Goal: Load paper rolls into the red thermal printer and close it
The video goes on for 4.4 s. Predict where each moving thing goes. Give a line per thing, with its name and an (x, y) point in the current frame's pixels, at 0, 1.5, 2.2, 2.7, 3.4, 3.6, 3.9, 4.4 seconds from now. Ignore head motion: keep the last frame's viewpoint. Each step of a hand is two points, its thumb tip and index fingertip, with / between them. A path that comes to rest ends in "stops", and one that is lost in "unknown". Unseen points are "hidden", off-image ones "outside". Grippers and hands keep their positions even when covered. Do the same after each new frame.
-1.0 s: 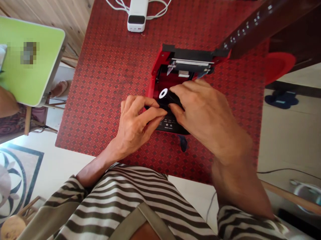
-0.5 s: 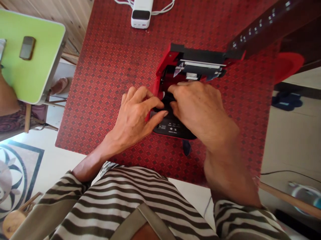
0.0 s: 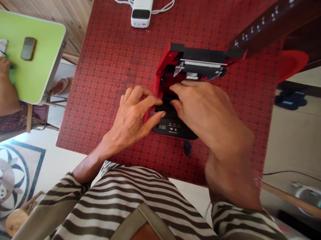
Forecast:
black paper roll: (170, 99) (175, 103) (174, 103) (174, 101) hidden hidden hidden hidden
black lid of the red thermal printer: (203, 58) (203, 58) (203, 58) (203, 58) (184, 88) (184, 90) stops
left hand: (160, 112)/(161, 104) (169, 100)/(169, 101) (172, 109)/(173, 111) (165, 116)/(172, 119) (166, 117)/(168, 125) (169, 122)/(173, 122) (166, 107)/(158, 78) (154, 105)/(148, 81)
right hand: (173, 96)/(166, 102) (174, 110)/(170, 102) (189, 117)/(176, 121) unknown

